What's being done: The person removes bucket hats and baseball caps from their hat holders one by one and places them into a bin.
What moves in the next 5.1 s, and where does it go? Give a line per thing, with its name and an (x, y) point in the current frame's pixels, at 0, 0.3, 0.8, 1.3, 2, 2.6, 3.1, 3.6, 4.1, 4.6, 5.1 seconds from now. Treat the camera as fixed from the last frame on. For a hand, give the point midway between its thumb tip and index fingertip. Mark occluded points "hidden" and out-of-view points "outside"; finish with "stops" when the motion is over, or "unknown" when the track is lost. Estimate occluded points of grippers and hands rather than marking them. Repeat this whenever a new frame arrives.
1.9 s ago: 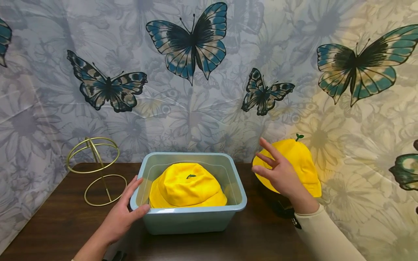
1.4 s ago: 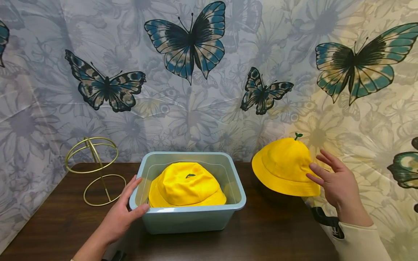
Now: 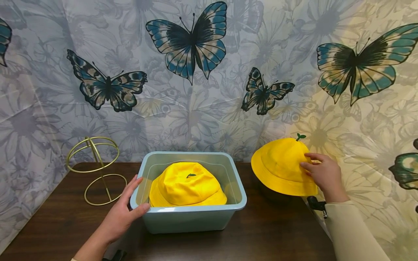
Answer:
yellow bucket hat with green sprout: (285, 166) (284, 166) (286, 166) (288, 166) (292, 163) (292, 160) (290, 158) (281, 165) (277, 165) (278, 164) (284, 159)
right hand: (309, 159) (311, 160) (316, 160) (317, 156) (318, 146) (317, 140) (318, 139) (307, 150) (295, 147) (299, 147) (305, 140)

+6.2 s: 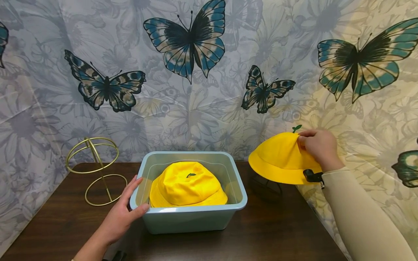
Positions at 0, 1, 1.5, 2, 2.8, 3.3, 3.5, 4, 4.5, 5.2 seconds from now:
yellow bucket hat with green sprout: (284, 159) (279, 164) (280, 162) (285, 158) (281, 161) (282, 161) (283, 162) (285, 158) (285, 155) (278, 168)
right hand: (305, 137) (293, 143) (299, 141) (308, 137) (301, 139) (302, 138) (300, 138) (302, 134) (300, 131) (298, 145)

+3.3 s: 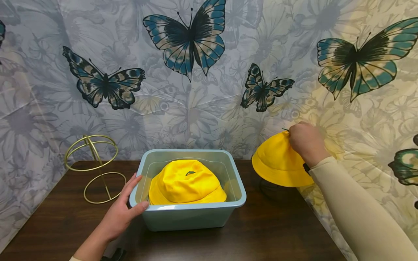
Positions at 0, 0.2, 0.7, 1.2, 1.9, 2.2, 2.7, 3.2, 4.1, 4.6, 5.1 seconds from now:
yellow bucket hat with green sprout: (281, 159) (282, 160) (284, 156) (284, 153) (277, 166) (275, 166) (273, 165) (279, 161) (284, 158) (285, 156) (281, 160)
right hand: (301, 137) (299, 137) (301, 133) (299, 129) (296, 143) (297, 151) (301, 175) (310, 163) (317, 149) (317, 144) (317, 159)

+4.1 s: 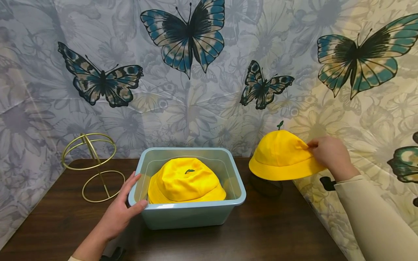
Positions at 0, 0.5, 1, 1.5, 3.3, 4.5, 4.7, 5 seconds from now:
yellow bucket hat with green sprout: (283, 156) (285, 154) (281, 158) (280, 158) hidden (266, 144) (271, 139) (268, 142)
right hand: (316, 147) (317, 142) (316, 157) (319, 170) unknown

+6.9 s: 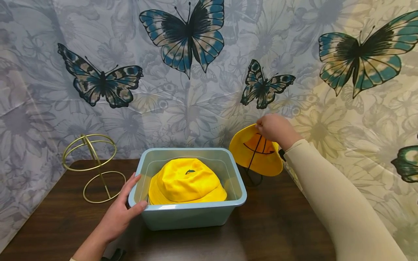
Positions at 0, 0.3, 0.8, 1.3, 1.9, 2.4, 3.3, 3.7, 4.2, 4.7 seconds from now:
yellow bucket hat with green sprout: (257, 150) (255, 146) (254, 148) (253, 148) (263, 146) (268, 142) (284, 149) (298, 161) (320, 160) (320, 174)
right hand: (263, 129) (270, 123) (261, 126) (264, 125) (283, 123) (294, 126) (316, 139) (337, 149) (374, 147) (371, 149)

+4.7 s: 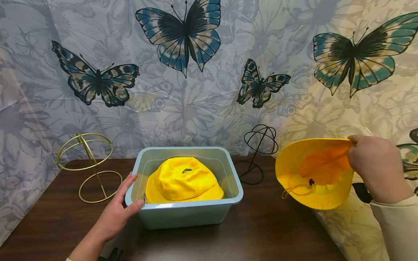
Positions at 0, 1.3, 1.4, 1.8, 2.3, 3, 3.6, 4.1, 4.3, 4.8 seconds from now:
yellow bucket hat with green sprout: (315, 172) (261, 219) (261, 219) (262, 218) (288, 193) (275, 125) (222, 118) (196, 156) (191, 164) (184, 171)
right hand: (363, 147) (273, 192) (273, 194) (278, 195) (308, 165) (315, 88) (264, 79) (217, 128) (210, 137) (198, 147)

